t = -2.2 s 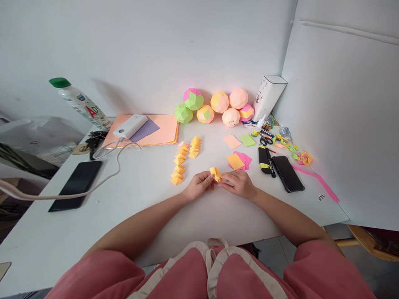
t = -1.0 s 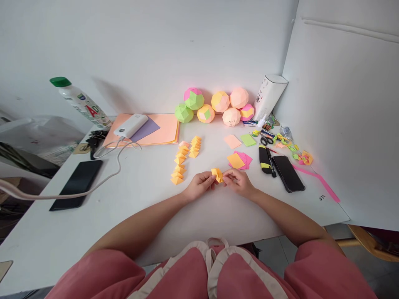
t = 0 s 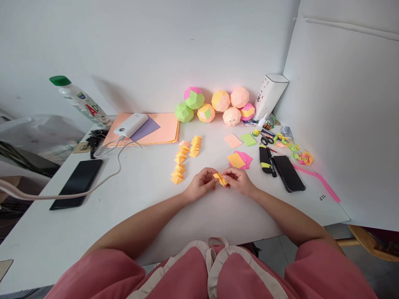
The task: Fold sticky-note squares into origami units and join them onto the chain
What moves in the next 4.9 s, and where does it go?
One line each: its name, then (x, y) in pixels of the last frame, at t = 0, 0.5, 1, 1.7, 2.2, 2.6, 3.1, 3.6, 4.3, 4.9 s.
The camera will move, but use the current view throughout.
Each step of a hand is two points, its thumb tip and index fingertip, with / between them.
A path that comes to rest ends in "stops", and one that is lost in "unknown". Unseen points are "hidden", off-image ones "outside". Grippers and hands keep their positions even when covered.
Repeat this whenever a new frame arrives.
left hand: (218, 180)/(216, 175) (218, 180)/(217, 173) (219, 179)/(216, 176) (217, 176)/(215, 181) (219, 178)/(215, 183) (218, 179)/(220, 181) (219, 182)/(223, 182) (220, 183)/(219, 181) (220, 184)/(215, 188) (217, 180)/(218, 182)
right hand: (224, 177)/(223, 177) (222, 182)/(220, 179) (221, 183)/(222, 186) (223, 185)/(220, 184) (223, 183)/(218, 185) (224, 183)/(219, 185) (220, 181)/(223, 182) (220, 181)/(224, 183) (222, 185)/(224, 186) (225, 180)/(222, 179)

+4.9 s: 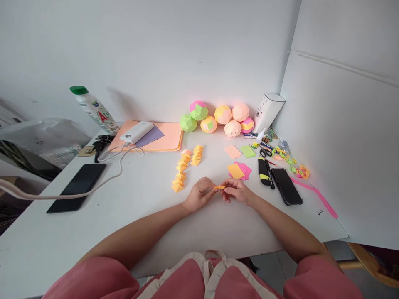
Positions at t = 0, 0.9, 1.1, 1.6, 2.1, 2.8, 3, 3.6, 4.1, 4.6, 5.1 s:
left hand: (217, 189)/(217, 192) (215, 194)/(222, 195) (214, 194)/(221, 196) (215, 190)/(219, 191) (219, 188)/(214, 194) (217, 188)/(213, 194) (218, 188)/(212, 194) (216, 184)/(216, 192) (216, 183)/(217, 191) (217, 186)/(224, 188) (219, 189)/(225, 185)

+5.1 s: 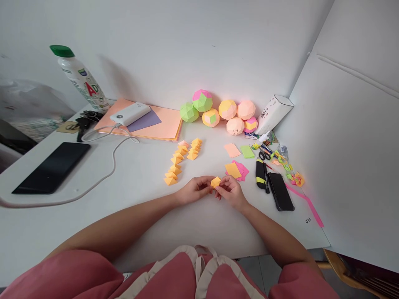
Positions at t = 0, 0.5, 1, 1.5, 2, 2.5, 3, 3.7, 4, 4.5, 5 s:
left hand: (215, 189)/(221, 185) (213, 189)/(218, 180) (209, 188)/(216, 178) (214, 188)/(216, 187) (213, 181)/(213, 184) (215, 189)/(220, 189) (214, 190)/(220, 184) (212, 190)/(218, 178) (212, 196)/(219, 183) (211, 187)/(216, 178) (212, 185)/(218, 188)
right hand: (217, 187)/(221, 184) (215, 190)/(214, 191) (219, 189)/(220, 187) (219, 186)/(221, 183) (216, 195)/(213, 191) (217, 192)/(213, 192) (216, 190)/(214, 192) (215, 192)/(218, 193) (216, 195)/(216, 195) (223, 186)/(221, 183) (218, 192)/(214, 186)

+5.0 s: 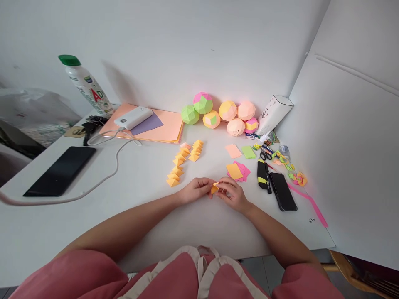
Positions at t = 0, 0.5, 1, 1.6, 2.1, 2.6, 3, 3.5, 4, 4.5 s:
folded orange origami unit: (214, 188) (218, 187) (216, 189) (216, 185) (216, 182) (210, 175) (192, 161) stops
left hand: (214, 185)/(220, 189) (214, 188)/(221, 187) (214, 185)/(218, 185) (213, 181)/(216, 182) (211, 178)/(215, 178) (219, 211)/(224, 188) stops
right hand: (219, 193)/(216, 187) (223, 188)/(221, 189) (219, 189)/(221, 193) (219, 189)/(221, 188) (221, 186)/(222, 187) (218, 177)/(218, 179) (199, 161)/(198, 163) (199, 160)/(198, 162) (209, 164)/(206, 164) (230, 174)/(230, 169)

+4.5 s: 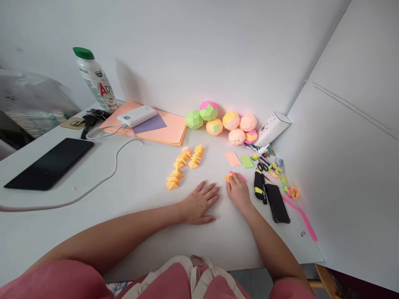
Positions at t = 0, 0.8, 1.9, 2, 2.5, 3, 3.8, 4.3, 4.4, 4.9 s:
orange sticky-note square: (229, 178) (216, 195) (213, 193) (213, 193) (215, 191) stops
left hand: (215, 220)/(220, 197) (214, 190)/(216, 197) (214, 186)/(208, 196) (214, 188)/(209, 195) (216, 193)/(217, 194) (215, 195)/(216, 190) (214, 191)/(212, 194) (215, 191)/(214, 193) (215, 190)/(214, 193) (215, 193)/(213, 194)
right hand: (228, 183)/(228, 178) (218, 193)/(214, 191) (221, 197)/(214, 192) (218, 200)/(213, 196) (216, 196)/(215, 197) stops

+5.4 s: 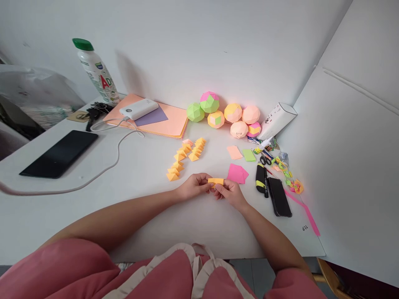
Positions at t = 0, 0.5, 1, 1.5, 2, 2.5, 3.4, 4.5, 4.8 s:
left hand: (215, 184)/(214, 185) (216, 188)/(215, 187) (216, 188)/(215, 185) (213, 188)/(213, 181) (215, 190)/(216, 183) (203, 186)/(214, 180) (214, 181)/(209, 183) stops

